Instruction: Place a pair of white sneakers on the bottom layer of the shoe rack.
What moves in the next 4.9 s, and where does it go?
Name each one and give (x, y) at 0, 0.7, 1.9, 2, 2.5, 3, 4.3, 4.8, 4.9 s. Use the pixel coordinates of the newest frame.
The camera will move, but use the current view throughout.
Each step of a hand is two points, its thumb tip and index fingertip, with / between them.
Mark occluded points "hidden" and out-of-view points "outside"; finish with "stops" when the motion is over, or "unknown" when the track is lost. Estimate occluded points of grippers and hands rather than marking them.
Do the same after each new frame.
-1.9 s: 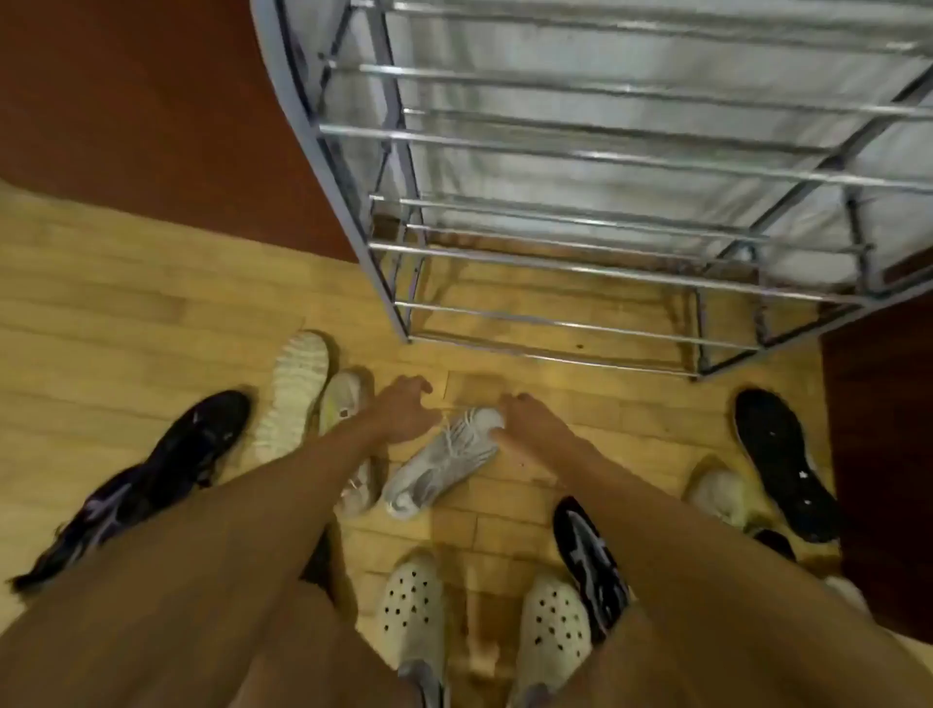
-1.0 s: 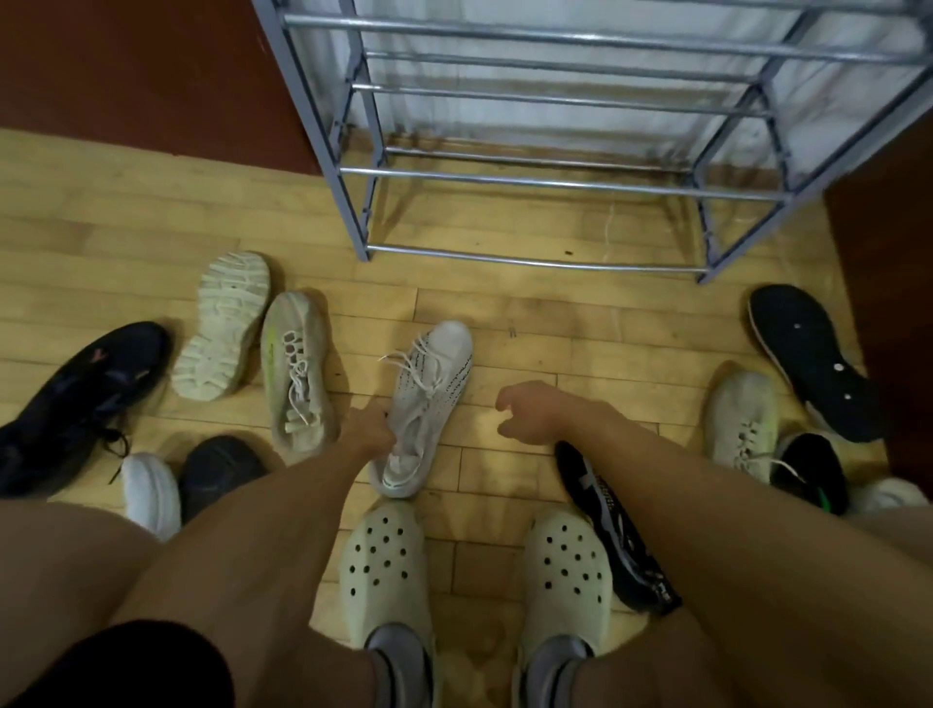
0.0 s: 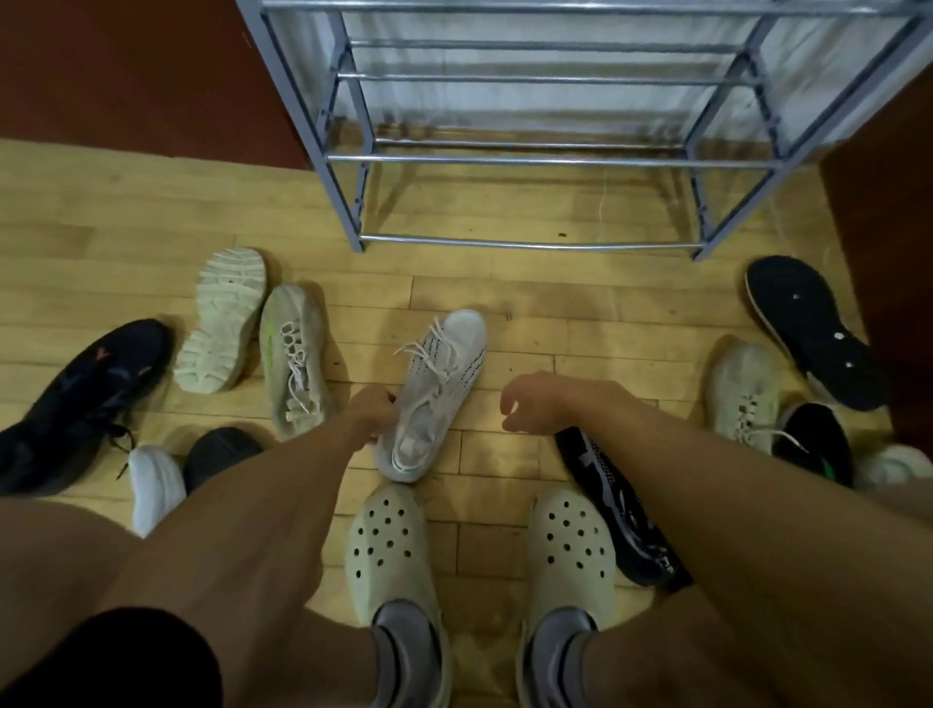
white sneaker with green heel stripe: (433, 394) (659, 141) (751, 405) (739, 385) (751, 321) (747, 325) (715, 364) (673, 308) (656, 292)
white sneaker with green heel stripe: (813, 330) (813, 330) (813, 330) (813, 330) (828, 330) (824, 326) (771, 429) (754, 333) (737, 305)
left hand: (396, 419)/(402, 420) (569, 239)/(570, 210) (689, 461)/(665, 429) (679, 436)/(659, 411) (707, 368)/(703, 359) (706, 365)/(697, 365) (678, 410)/(669, 394) (643, 366)/(633, 350) (630, 347)/(614, 332)
right hand: (504, 421)/(513, 417) (653, 220)/(627, 230) (823, 522)/(806, 520) (839, 491)/(828, 492) (895, 380)/(920, 395) (822, 396)/(869, 379) (790, 504)/(795, 501) (769, 402)/(762, 387) (750, 374)/(745, 357)

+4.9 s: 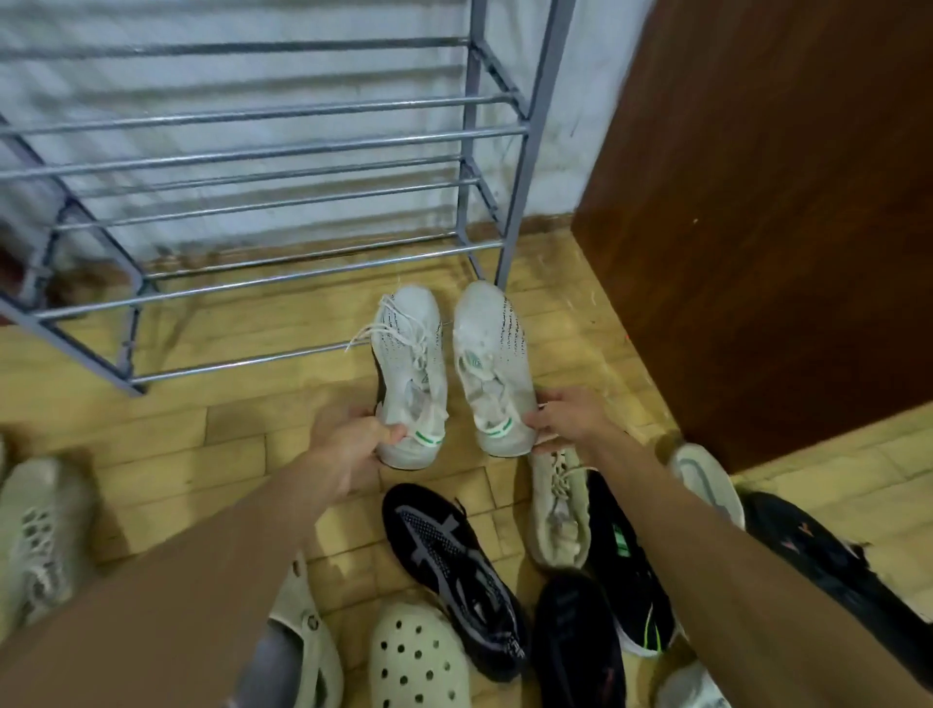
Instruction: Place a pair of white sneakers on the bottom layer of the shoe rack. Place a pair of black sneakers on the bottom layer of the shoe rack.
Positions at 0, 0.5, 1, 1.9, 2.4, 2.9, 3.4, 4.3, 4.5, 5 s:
white sneaker with green heel stripe: (411, 377) (386, 301) (395, 276) stops
white sneaker with green heel stripe: (493, 368) (444, 283) (443, 274) stops
black sneaker with gray mesh: (455, 578) (455, 578) (455, 578) (455, 578) (455, 578) (458, 560) (391, 310) outside outside outside
left hand: (410, 433)/(399, 420) (391, 324)/(381, 329) (388, 301)/(383, 297) (452, 362)/(471, 346) (469, 530)/(478, 497) (443, 477)/(470, 456) (278, 255)/(228, 193) outside outside outside
right hand: (527, 425)/(525, 408) (469, 322)/(471, 312) (471, 299)/(469, 299) (514, 463)/(539, 440) (493, 604)/(509, 551) (496, 591)/(503, 532) (411, 404)/(423, 352) outside outside outside

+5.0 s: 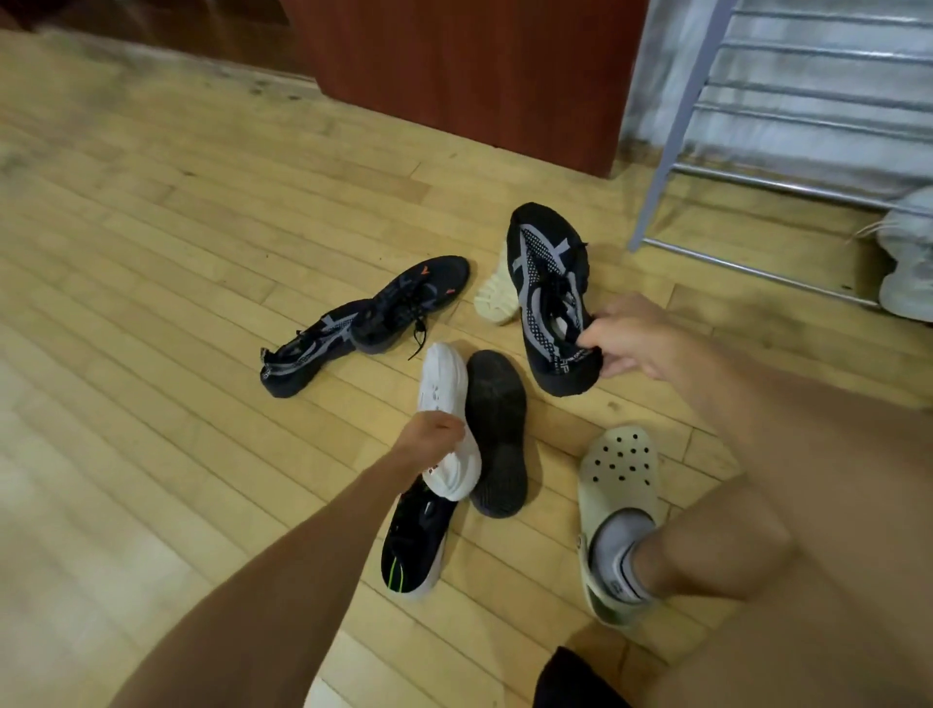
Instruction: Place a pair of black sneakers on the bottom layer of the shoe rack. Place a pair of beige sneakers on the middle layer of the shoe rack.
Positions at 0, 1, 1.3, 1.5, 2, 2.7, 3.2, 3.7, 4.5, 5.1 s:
black sneaker with gray mesh: (553, 298) (467, 329) (477, 345) (494, 360) (516, 374) (648, 290) (811, 296) (805, 239) (767, 221) (769, 223)
black sneaker with gray mesh: (313, 347) (320, 339) (351, 390) (376, 434) (379, 436) (377, 326) (675, 267) (727, 214) (712, 207) (710, 209)
left hand: (460, 431)/(466, 432) (316, 360)/(315, 360) (354, 404)/(354, 409) (375, 447)/(385, 439) (370, 472)/(371, 478) (353, 357)/(345, 360) (657, 289)/(651, 288) (718, 233)/(706, 227) (709, 204)/(693, 205) (556, 221)/(552, 222)
right hand: (578, 347)/(580, 330) (482, 347)/(481, 345) (491, 359)/(498, 358) (506, 378)/(516, 378) (534, 388)/(543, 382) (715, 292)/(721, 288) (888, 304)/(883, 299) (839, 256)/(830, 260) (794, 240)/(782, 251) (613, 246)/(612, 263)

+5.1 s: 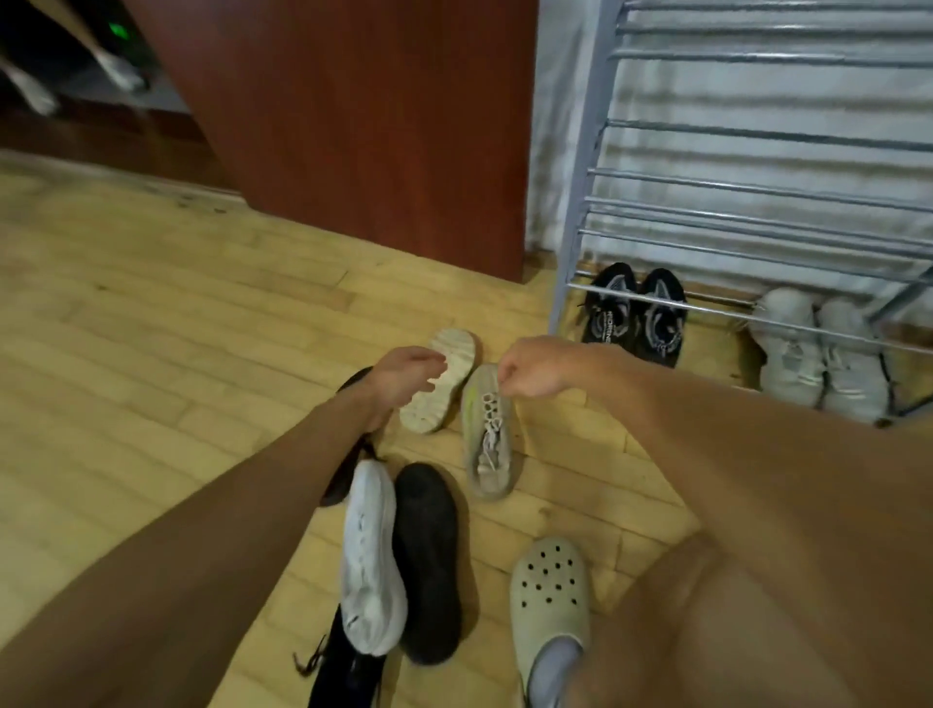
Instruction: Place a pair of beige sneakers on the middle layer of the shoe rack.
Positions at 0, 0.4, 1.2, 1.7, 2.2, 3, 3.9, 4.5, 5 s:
beige sneaker with lime stripe: (488, 431) (488, 431) (497, 430) (492, 330) (816, 127) outside outside outside outside
left hand: (449, 365)/(449, 360) (442, 458)/(436, 449) (495, 455)/(491, 466) (485, 369)/(488, 373) (798, 229)/(757, 180) outside outside/(931, 568) outside/(932, 554) outside
right hand: (505, 385)/(509, 396) (532, 453)/(527, 458) (586, 429)/(561, 434) (540, 390)/(538, 373) (823, 304)/(806, 262) outside outside outside outside

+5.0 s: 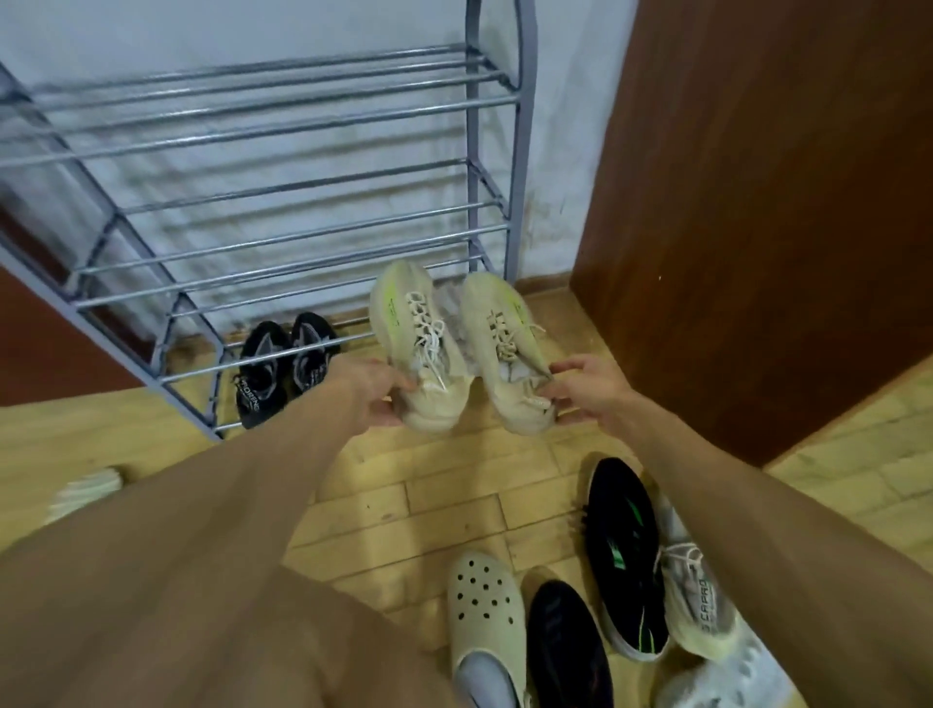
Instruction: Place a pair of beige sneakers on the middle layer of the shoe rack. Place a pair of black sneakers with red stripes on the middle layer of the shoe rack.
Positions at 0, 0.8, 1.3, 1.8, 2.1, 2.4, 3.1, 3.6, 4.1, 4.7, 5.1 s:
beige sneaker with lime stripe: (418, 346) (402, 283) stops
beige sneaker with lime stripe: (506, 352) (450, 272) stops
black sneaker with red stripe: (567, 647) (567, 647) (567, 647) (567, 647) (567, 647) (567, 647) (611, 688) (451, 382) outside outside outside
left hand: (422, 392)/(413, 382) (394, 287)/(391, 284) (411, 304)/(403, 302) (617, 400)/(628, 390) (624, 586)/(632, 573) (567, 580)/(571, 572) (563, 570)/(584, 559) (428, 384)/(427, 356) outside outside outside
right hand: (534, 398)/(542, 373) (467, 286)/(462, 281) (492, 286)/(491, 298) (657, 444)/(668, 438) (661, 553)/(674, 547) (611, 673)/(627, 681) (614, 626)/(637, 589) (497, 314)/(503, 296) outside/(20, 378) outside outside

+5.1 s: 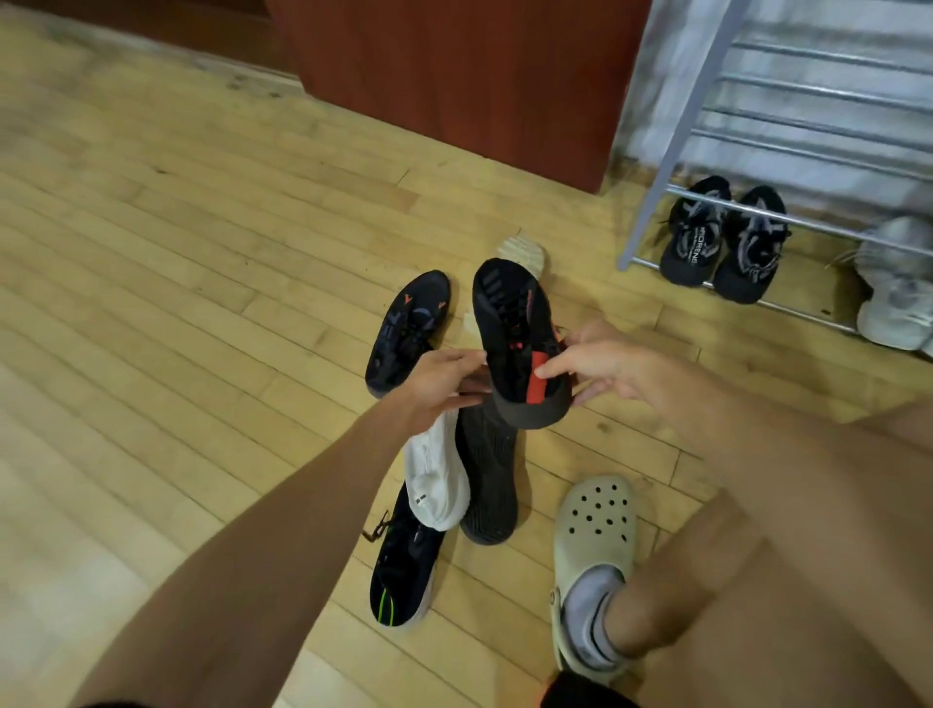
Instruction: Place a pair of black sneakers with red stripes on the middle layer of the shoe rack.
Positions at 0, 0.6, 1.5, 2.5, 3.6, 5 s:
black sneaker with red stripe: (520, 342) (549, 385) (569, 394) (590, 371) (621, 382) (789, 200)
black sneaker with red stripe: (488, 472) (488, 472) (502, 453) (522, 399) (545, 353) (811, 140)
left hand: (488, 357)/(496, 364) (456, 436)/(449, 396) (505, 394)/(491, 386) (547, 417)/(529, 397) (538, 385)/(536, 382) (772, 146)/(768, 148)
right hand: (536, 378)/(539, 365) (545, 414)/(553, 394) (591, 419)/(600, 401) (615, 408)/(628, 394) (667, 400)/(678, 384) (878, 194)/(875, 183)

